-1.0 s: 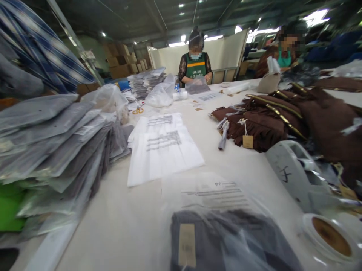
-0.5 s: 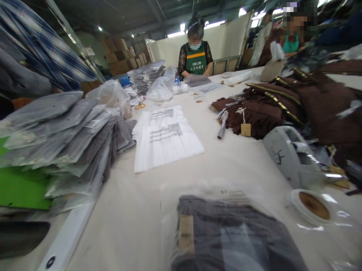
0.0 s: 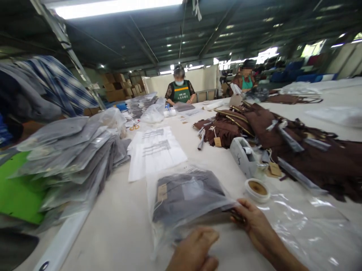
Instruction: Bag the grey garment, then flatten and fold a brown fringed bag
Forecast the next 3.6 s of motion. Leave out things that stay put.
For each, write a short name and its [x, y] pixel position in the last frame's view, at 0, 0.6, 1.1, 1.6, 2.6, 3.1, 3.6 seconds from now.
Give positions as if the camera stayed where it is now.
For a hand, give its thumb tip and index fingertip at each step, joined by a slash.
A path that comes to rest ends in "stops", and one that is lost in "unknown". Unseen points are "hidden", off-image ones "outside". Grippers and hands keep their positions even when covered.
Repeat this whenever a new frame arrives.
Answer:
grey garment in translucent plastic bag: [189, 197] [184, 197] [187, 193] [191, 196] [185, 188] [182, 183] [181, 196]

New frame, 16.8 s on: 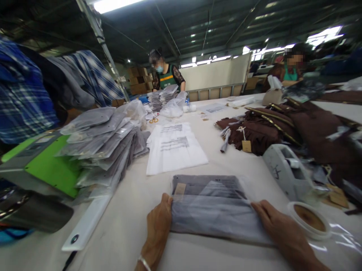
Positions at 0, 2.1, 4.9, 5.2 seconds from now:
right hand: [256, 208]/[257, 213] [320, 199]/[334, 210] [330, 209]/[358, 221] unknown

